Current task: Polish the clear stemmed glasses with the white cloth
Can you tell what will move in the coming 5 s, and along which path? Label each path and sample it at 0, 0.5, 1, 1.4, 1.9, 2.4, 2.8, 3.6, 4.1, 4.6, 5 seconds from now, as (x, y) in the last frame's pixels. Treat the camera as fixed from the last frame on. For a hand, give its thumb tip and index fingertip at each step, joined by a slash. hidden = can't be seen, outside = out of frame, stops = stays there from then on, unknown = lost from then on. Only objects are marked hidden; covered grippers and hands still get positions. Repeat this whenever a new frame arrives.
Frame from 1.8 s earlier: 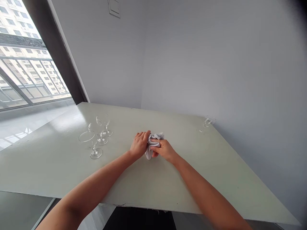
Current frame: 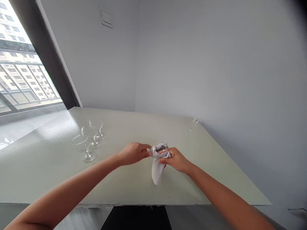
white cloth: (159, 163) (159, 158) (152, 148) (155, 141) (151, 144) (151, 147) (150, 147) (147, 160) stops
clear stemmed glass: (156, 150) (147, 163) (143, 154) (147, 146) (152, 134) (145, 137) (141, 135) (158, 128) (187, 124) stops
left hand: (151, 155)/(150, 155) (148, 161)/(143, 171) (142, 157)/(142, 160) (144, 151)/(147, 143) (148, 147)/(149, 133) (149, 135)/(145, 131) (143, 132)/(144, 135) (162, 132)/(155, 121) (143, 150)/(143, 141) (142, 149)/(143, 142) (134, 142)/(132, 135)
right hand: (160, 160)/(157, 158) (162, 166)/(155, 170) (154, 162)/(148, 151) (160, 133)/(159, 137) (153, 140)/(151, 140) (154, 142)/(152, 142) (152, 155)/(146, 154) (158, 138)/(157, 135) (181, 127)/(182, 127) (183, 125)/(184, 125) (172, 133)/(173, 133)

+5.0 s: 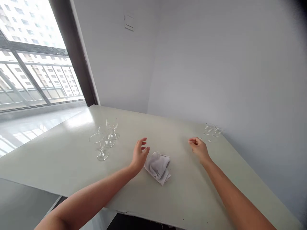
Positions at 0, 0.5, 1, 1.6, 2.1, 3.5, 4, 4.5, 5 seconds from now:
white cloth: (158, 167) (158, 167) (153, 161) (174, 152) (154, 151) (172, 167) (174, 156) (164, 149) (165, 140)
clear stemmed glass: (113, 130) (113, 130) (119, 126) (149, 133) (150, 136) (168, 154) (164, 159) (157, 151) (161, 141)
right hand: (189, 142)/(189, 141) (167, 152)/(166, 153) (148, 175)/(151, 169) (187, 143)/(182, 145) (159, 143)/(154, 137) (173, 164)/(171, 161) (177, 166)/(168, 162) (165, 161)/(160, 153) (174, 136)/(166, 135)

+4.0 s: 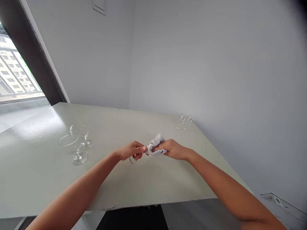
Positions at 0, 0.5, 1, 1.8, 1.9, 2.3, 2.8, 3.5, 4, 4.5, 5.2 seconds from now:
white cloth: (156, 145) (147, 140) (148, 131) (142, 150) (145, 149) (142, 142) (141, 150) (148, 159) (148, 159) (148, 159) (141, 163)
clear stemmed glass: (147, 149) (141, 143) (143, 133) (137, 136) (137, 135) (133, 133) (131, 128) (137, 129) (174, 121) stops
left hand: (147, 148)/(145, 157) (143, 148)/(137, 152) (141, 138)/(140, 127) (142, 135)/(139, 133) (140, 134)/(138, 133) (135, 132)/(137, 135) (134, 129)/(132, 125) (143, 135)/(134, 123) (149, 149)/(149, 142) (148, 150)/(149, 143) (108, 147)/(101, 143)
right hand: (160, 154)/(152, 151) (149, 151)/(143, 145) (155, 128)/(148, 127) (146, 138)/(143, 144) (149, 137)/(148, 143) (142, 152)/(135, 149) (144, 144)/(144, 140) (139, 138)/(140, 138) (171, 125)/(170, 124) unknown

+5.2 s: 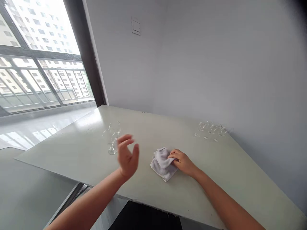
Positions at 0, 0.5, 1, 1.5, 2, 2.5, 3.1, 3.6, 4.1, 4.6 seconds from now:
white cloth: (164, 164) (173, 160) (168, 158) (162, 156) (165, 157) (165, 157) (167, 159) (167, 153) (172, 158) (193, 144)
clear stemmed glass: (110, 141) (113, 141) (156, 138) (159, 142) (161, 143) (160, 150) (161, 150) (164, 145) (169, 147) (164, 144)
left hand: (136, 143)/(132, 139) (123, 141)/(115, 136) (158, 141)/(158, 133) (157, 145)/(162, 138) (159, 146)/(165, 140) (159, 153)/(162, 144) (160, 154)/(159, 153) (162, 149)/(162, 144) (165, 150)/(165, 146) (160, 149)/(159, 154)
right hand: (172, 160)/(168, 160) (180, 144)/(178, 147) unknown

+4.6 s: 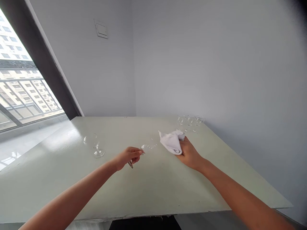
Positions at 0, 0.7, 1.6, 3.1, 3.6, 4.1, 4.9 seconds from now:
white cloth: (172, 142) (149, 138) (150, 147) (139, 173) (139, 173) (139, 170) (137, 145)
clear stemmed glass: (146, 148) (145, 141) (132, 143) (171, 125) (168, 123) stops
clear stemmed glass: (94, 145) (94, 145) (94, 145) (94, 145) (94, 145) (93, 144) (135, 142)
left hand: (143, 153)/(143, 159) (144, 146)/(143, 136) (135, 140)/(136, 140) (127, 149)/(125, 141) (87, 156)/(73, 152) (102, 146)/(93, 141) (137, 148)/(133, 135)
right hand: (170, 152)/(166, 150) (154, 135)/(148, 136) (150, 148)/(148, 148) (168, 128)/(167, 128) (165, 134)/(166, 135) (145, 160)/(146, 163) (142, 140)/(138, 138)

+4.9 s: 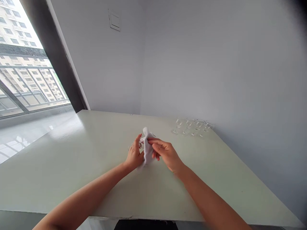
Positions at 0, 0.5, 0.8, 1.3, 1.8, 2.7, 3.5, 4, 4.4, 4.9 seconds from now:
white cloth: (147, 146) (148, 154) (151, 158) (154, 162) (153, 161) (157, 158) (157, 146) (157, 152) (154, 157) (150, 163)
clear stemmed glass: (142, 142) (146, 145) (148, 147) (150, 152) (151, 151) (149, 154) (162, 137) (150, 139) (143, 140) (141, 135)
left hand: (145, 149)/(141, 135) (145, 150)/(147, 138) (148, 154)/(147, 148) (150, 158)/(149, 155) (148, 155)/(151, 149) (150, 159)/(149, 153) (150, 144)/(156, 139) (153, 138)/(150, 135) (146, 137)/(146, 139) (140, 133)/(137, 128)
right hand: (154, 143)/(148, 140) (147, 153)/(147, 154) (152, 156)/(151, 158) (156, 159)/(154, 160) (156, 158)/(153, 158) (155, 163)/(150, 155) (157, 144)/(153, 142) (160, 149)/(157, 148) (155, 158)/(151, 152) (149, 165)/(147, 163)

